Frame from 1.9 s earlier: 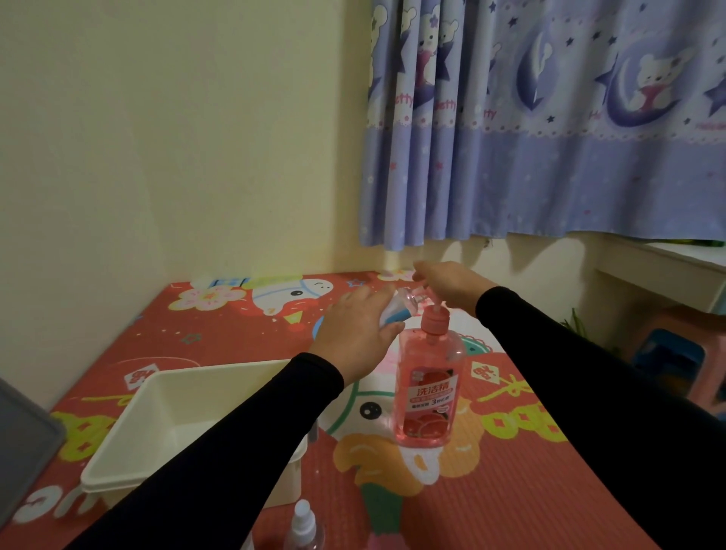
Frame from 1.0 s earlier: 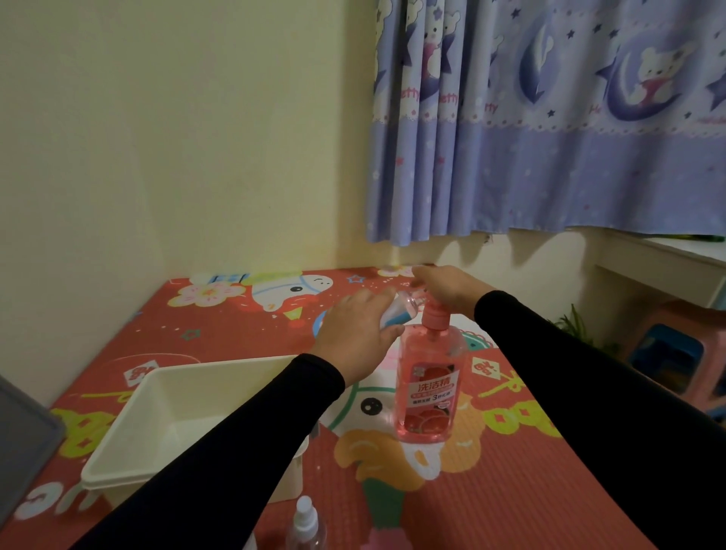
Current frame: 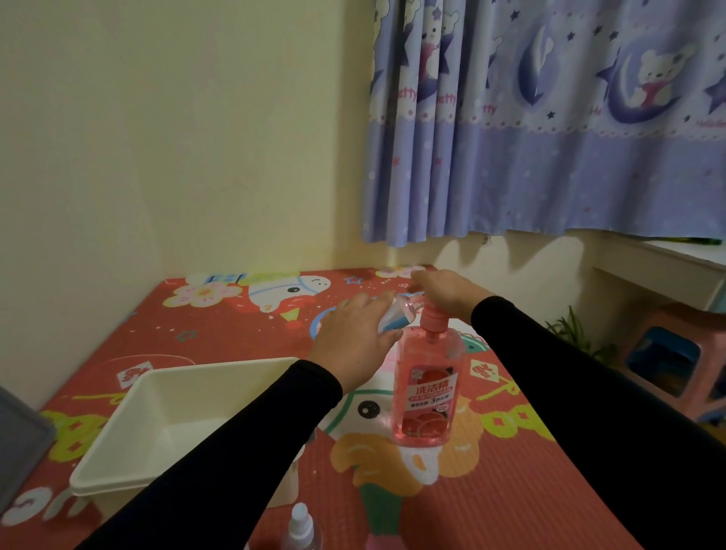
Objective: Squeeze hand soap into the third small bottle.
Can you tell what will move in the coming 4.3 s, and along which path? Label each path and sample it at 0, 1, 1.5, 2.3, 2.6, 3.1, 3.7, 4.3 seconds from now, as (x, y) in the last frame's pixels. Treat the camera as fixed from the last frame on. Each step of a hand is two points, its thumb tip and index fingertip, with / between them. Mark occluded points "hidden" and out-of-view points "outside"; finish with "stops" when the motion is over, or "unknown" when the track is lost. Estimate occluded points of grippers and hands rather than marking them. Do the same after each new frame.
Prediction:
right hand: (412, 274)/(409, 294) (411, 269)/(406, 289) (412, 271)/(406, 293) (411, 258)/(411, 289) (413, 268)/(410, 290) (413, 270)/(409, 290) (413, 268)/(415, 291) (409, 260)/(412, 289)

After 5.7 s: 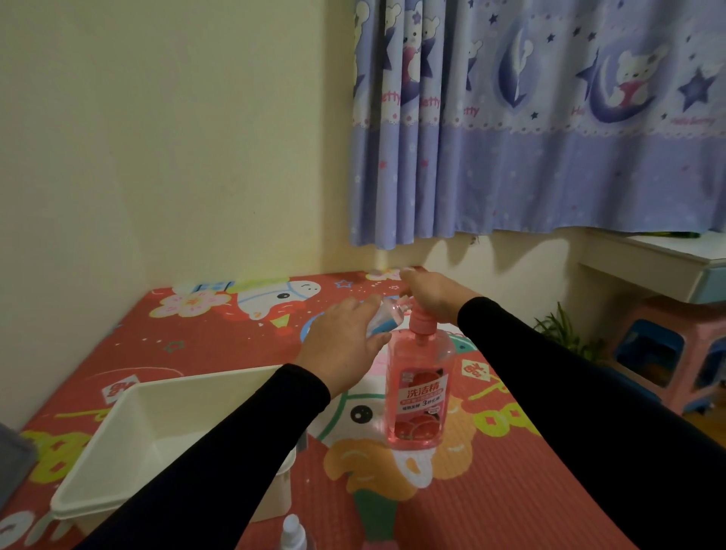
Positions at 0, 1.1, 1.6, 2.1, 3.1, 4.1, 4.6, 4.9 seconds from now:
right hand: (406, 275)/(403, 297) (401, 270)/(399, 294) (401, 271)/(400, 296) (402, 272)/(399, 300) (399, 272)/(395, 295) (400, 283)/(399, 297) (401, 279)/(395, 299) (397, 261)/(392, 287)

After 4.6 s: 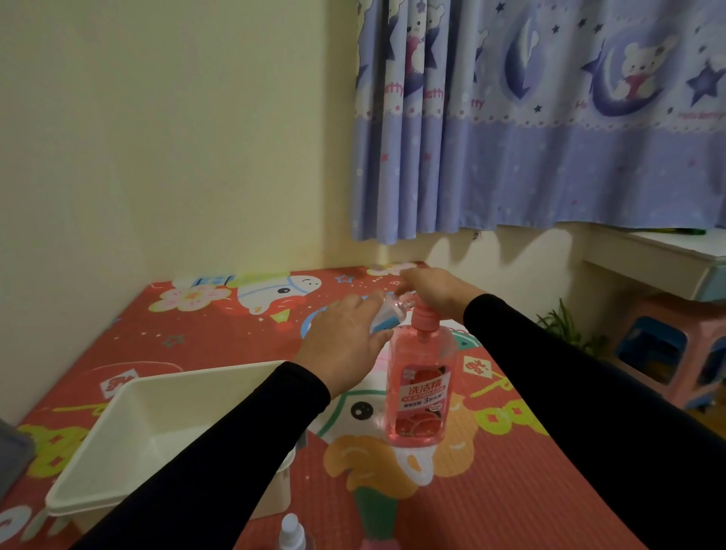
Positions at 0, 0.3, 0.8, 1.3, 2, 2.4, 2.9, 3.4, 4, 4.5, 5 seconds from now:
right hand: (403, 273)/(397, 294) (399, 256)/(393, 282) (401, 254)/(394, 281) (398, 252)/(392, 279) (400, 262)/(393, 287) (401, 249)/(394, 280) stops

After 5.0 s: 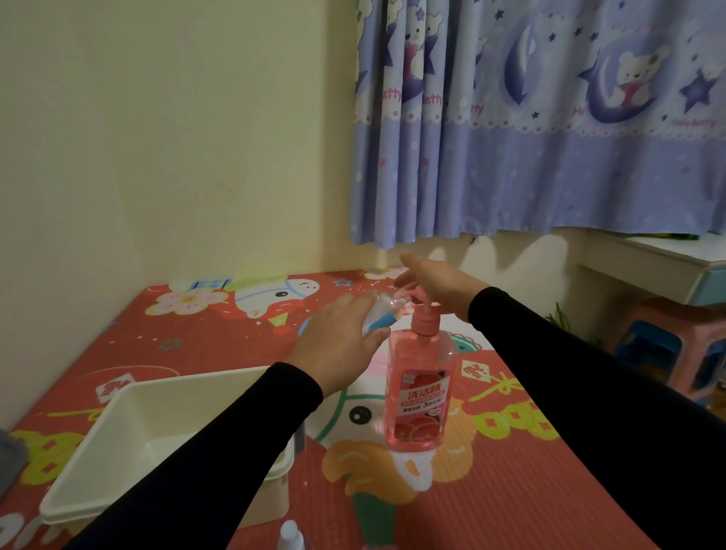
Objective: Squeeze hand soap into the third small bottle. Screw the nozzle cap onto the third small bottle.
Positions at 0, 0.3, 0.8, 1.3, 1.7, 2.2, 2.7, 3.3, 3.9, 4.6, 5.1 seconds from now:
small clear bottle with blue label: (379, 315) (379, 323) (379, 318) (362, 323) (339, 318) (217, 379) (10, 493) outside outside outside outside
white spray nozzle cap with tube: hidden hidden hidden hidden hidden outside outside outside outside (77, 374) (39, 407)
left hand: (388, 320)/(377, 279) (389, 329)/(379, 291) (393, 322)/(384, 297) (378, 327)/(371, 307) (359, 320)/(347, 305) (241, 362)/(220, 343) (46, 465)/(20, 450) outside outside outside outside/(24, 525)
right hand: (402, 253)/(393, 285) (402, 264)/(394, 294) (408, 240)/(398, 274) (427, 227)/(406, 261) (433, 210)/(408, 233) (371, 263)/(350, 276) (104, 492)/(121, 433) outside outside (56, 390)/(65, 345) (17, 422)/(22, 375)

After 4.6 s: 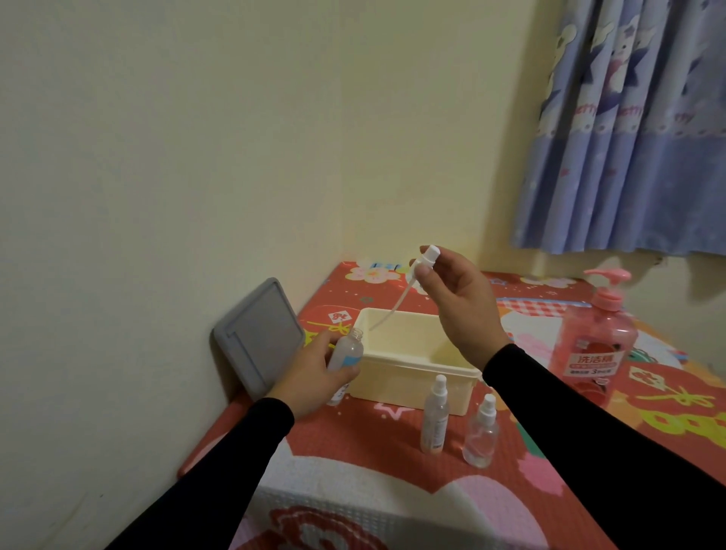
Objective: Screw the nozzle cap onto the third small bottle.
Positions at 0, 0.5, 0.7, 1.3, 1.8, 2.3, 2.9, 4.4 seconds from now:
small clear bottle with blue label: (344, 364) (357, 361) (368, 359) (380, 363) (385, 358) (385, 355) (385, 355) (389, 349)
white spray nozzle cap with tube: (425, 262) (406, 274) (395, 290) (400, 304) (404, 301) (406, 299) stops
left hand: (360, 366)/(351, 346) (375, 364)/(363, 341) (385, 360)/(373, 337) (399, 354)/(395, 333) (398, 344)/(400, 327) (400, 339)/(407, 323) (399, 337)/(407, 323) (405, 334)/(410, 318)
right hand: (418, 267)/(421, 248) (399, 278)/(400, 260) (392, 293)/(385, 281) (400, 305)/(389, 296) (403, 306)/(391, 303) (404, 302)/(390, 304) (406, 302)/(392, 306) (399, 293)/(388, 292)

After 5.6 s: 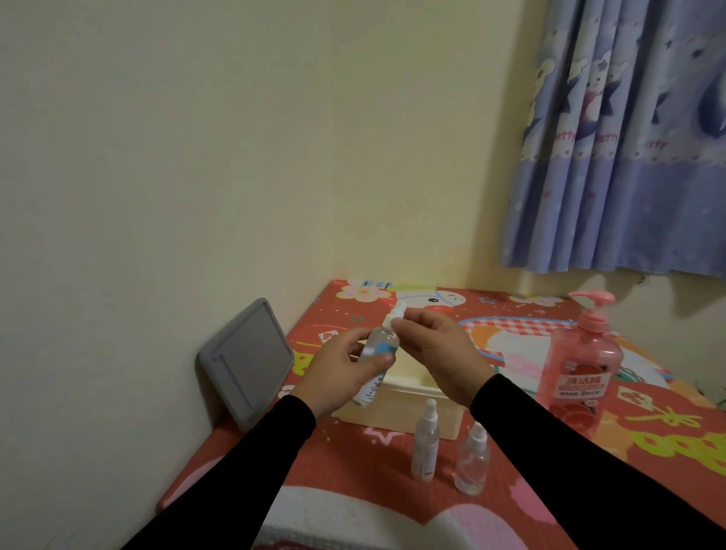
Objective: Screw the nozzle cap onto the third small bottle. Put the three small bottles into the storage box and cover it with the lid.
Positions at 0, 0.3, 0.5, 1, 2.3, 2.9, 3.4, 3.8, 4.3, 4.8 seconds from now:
small clear bottle with blue label: (375, 365) (381, 367) (385, 369) (381, 362) (404, 345) (426, 346) (440, 372) (445, 381) (445, 388) (447, 391)
white spray nozzle cap with tube: (395, 315) (400, 316) (400, 315) (398, 312) (406, 299) (423, 306) (438, 337) (444, 348) hidden hidden
left hand: (394, 352)/(392, 332) (398, 353)/(397, 336) (395, 352)/(403, 341) (398, 352)/(401, 333) (419, 327)/(404, 306) (436, 333)/(429, 323) (447, 363)/(443, 354) (453, 369)/(446, 367) (449, 379)/(443, 384) (441, 369)/(437, 372)
right hand: (391, 320)/(387, 323) (385, 316)/(392, 323) (397, 314)/(381, 316) (394, 315)/(380, 314) (471, 322)/(469, 308) (491, 436)/(496, 408) (504, 450)/(494, 418) stops

